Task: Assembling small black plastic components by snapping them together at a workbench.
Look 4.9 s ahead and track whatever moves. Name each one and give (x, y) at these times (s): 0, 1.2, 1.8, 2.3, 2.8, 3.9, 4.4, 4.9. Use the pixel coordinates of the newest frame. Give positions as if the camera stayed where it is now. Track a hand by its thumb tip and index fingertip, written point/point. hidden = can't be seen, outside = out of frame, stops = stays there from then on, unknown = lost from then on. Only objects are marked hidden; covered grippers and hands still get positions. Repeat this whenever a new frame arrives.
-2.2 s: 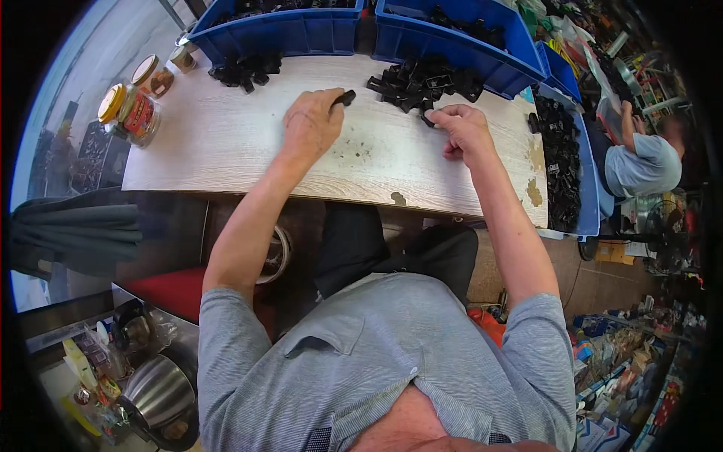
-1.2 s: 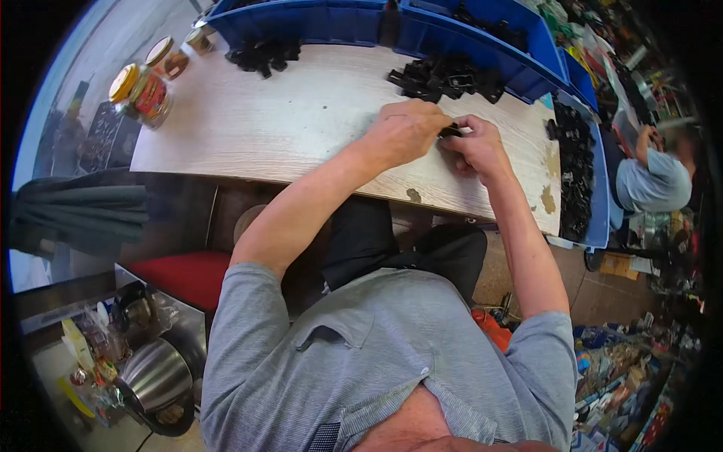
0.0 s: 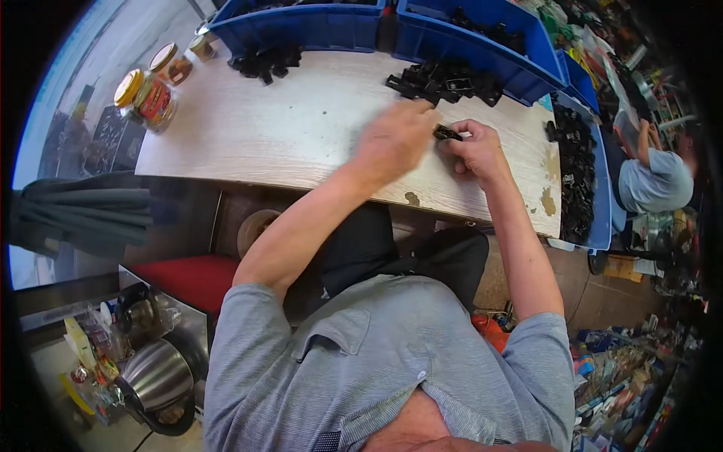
black plastic lever piece: hidden (309, 83) (327, 91) (386, 123) (467, 140) (496, 134) hidden hidden
black plastic housing piece: hidden (491, 102) (480, 130) (481, 132) (468, 146) (498, 138) hidden hidden
black plastic lever piece: hidden (316, 71) (316, 71) (316, 71) (316, 71) (321, 75) (346, 79) (378, 96)
left hand: (417, 126)/(428, 114) (304, 89)/(301, 85) (321, 98)/(316, 90) (382, 128)/(379, 117) (451, 140)/(462, 130) (336, 75)/(326, 63) (346, 89)/(342, 85) (369, 103)/(375, 92)
right hand: (442, 142)/(448, 133) (494, 99)/(498, 107) (489, 138)/(491, 142) (477, 142)/(479, 123) (455, 150)/(461, 139) (498, 142)/(502, 139) (527, 125)/(534, 116) (495, 109)/(499, 102)

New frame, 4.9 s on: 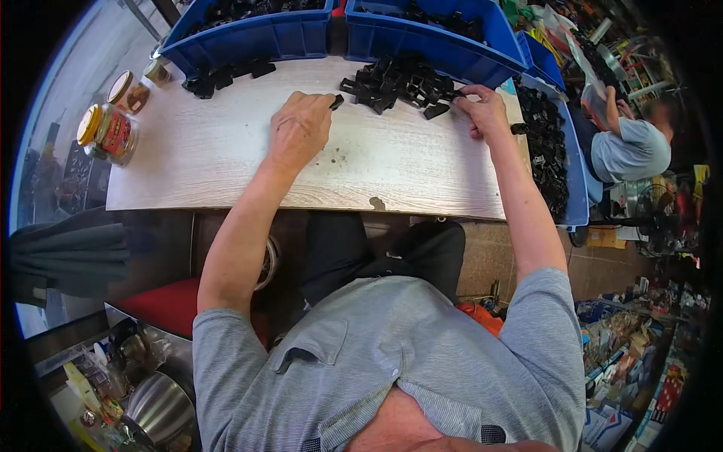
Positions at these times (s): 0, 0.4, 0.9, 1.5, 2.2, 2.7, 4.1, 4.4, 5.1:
black plastic lever piece: (336, 102) (331, 101) (374, 128) (438, 145) (440, 148) (499, 116) hidden hidden hidden
black plastic housing piece: (454, 96) (455, 106) (459, 121) (437, 151) (441, 153) (501, 120) hidden hidden hidden
black plastic lever piece: (263, 69) (263, 69) (263, 69) (263, 69) (263, 69) (266, 68) (288, 84) (323, 104) (373, 115)
black plastic housing piece: (436, 111) (436, 111) (436, 111) (436, 111) (436, 111) (436, 111) (436, 111) (404, 122) (408, 128)
left hand: (327, 109)/(332, 98) (325, 107)/(329, 95) (369, 134)/(372, 116) (420, 147)/(433, 139) (421, 160)/(436, 144) (262, 74)/(262, 63) (285, 90)/(286, 75) (320, 110)/(318, 93) (394, 128)/(405, 117)
right hand: (457, 100)/(461, 92) (458, 110)/(463, 108) (462, 131)/(467, 129) (436, 158)/(439, 150) (434, 157)/(436, 148) (503, 126)/(504, 126) (415, 128)/(422, 106) (408, 126)/(411, 111) (405, 137)/(409, 127)

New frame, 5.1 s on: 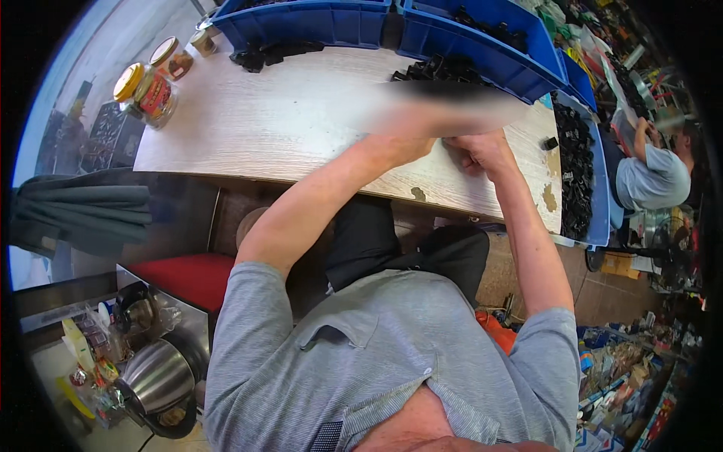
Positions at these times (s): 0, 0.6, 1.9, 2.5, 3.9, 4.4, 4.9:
black plastic lever piece: (421, 110) (459, 127) (454, 123) (538, 121) hidden hidden hidden
black plastic housing piece: (455, 122) (456, 125) (473, 124) (543, 125) hidden hidden hidden
black plastic lever piece: hidden hidden (322, 49) (322, 62) (430, 107) (431, 110) (433, 113)
left hand: (438, 125)/(450, 116) (446, 126)/(459, 118) (315, 55)/(317, 46) (310, 58)/(310, 52) (429, 116)/(426, 98) (426, 117)/(423, 102) (425, 118)/(430, 109)
right hand: (447, 135)/(451, 126) (449, 134)/(453, 127) (451, 133)/(458, 127) (538, 129)/(538, 130) (456, 128)/(461, 119) (446, 124)/(448, 108) (433, 124)/(437, 108)

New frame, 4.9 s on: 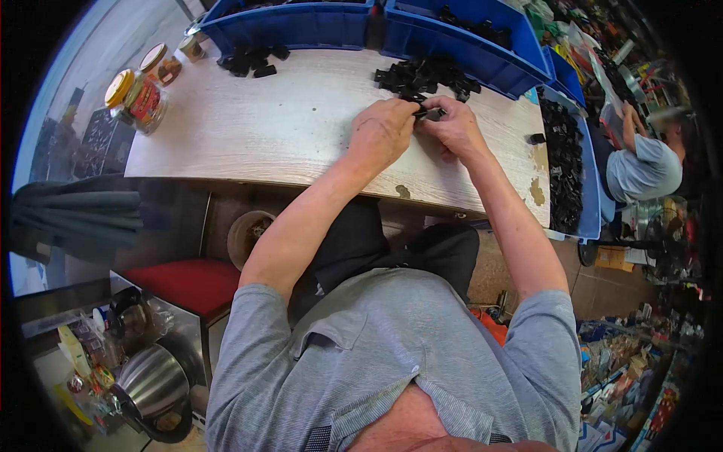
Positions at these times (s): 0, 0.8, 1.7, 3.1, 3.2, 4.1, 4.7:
black plastic lever piece: (264, 71) (264, 71) (264, 71) (325, 89) (328, 90) (428, 130) (424, 133)
black plastic housing piece: hidden hidden hidden (450, 100) (447, 100) (430, 135) (427, 139)
left hand: (410, 117)/(414, 108) (412, 121)/(421, 112) (409, 134)/(421, 121) (319, 93)/(318, 86) (321, 95)/(321, 88) (418, 129)/(431, 123) (405, 143)/(422, 133)
right hand: (418, 123)/(422, 107) (416, 125)/(421, 112) (417, 129)/(422, 119) (439, 109)/(453, 116) (439, 109)/(452, 115) (429, 143)/(434, 137) (423, 144)/(426, 134)

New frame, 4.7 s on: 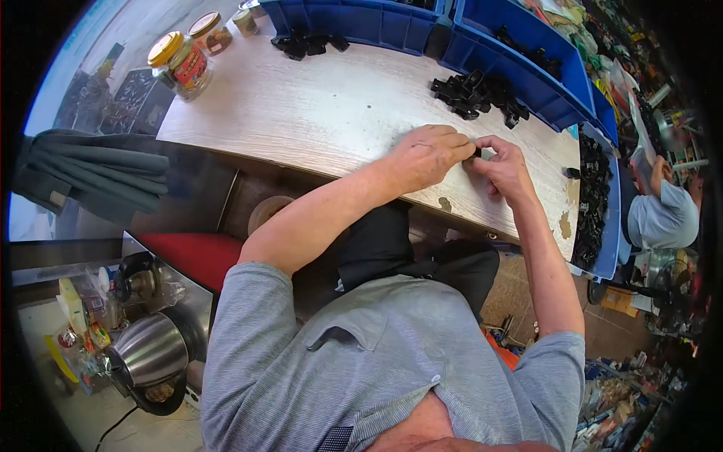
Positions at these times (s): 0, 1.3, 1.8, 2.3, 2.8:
black plastic lever piece: (339, 43) (391, 76) (387, 76) stops
black plastic housing piece: hidden (511, 118) (512, 126) (493, 151) (498, 136)
left hand: (453, 156)/(470, 149) (385, 82)/(387, 70) (386, 77)/(389, 61) (484, 147)/(492, 138) (490, 135)/(483, 133)
right hand: (469, 160)/(473, 151) (508, 123)/(519, 129) (516, 133)/(517, 142) (499, 150)/(499, 162) (495, 144)/(499, 148)

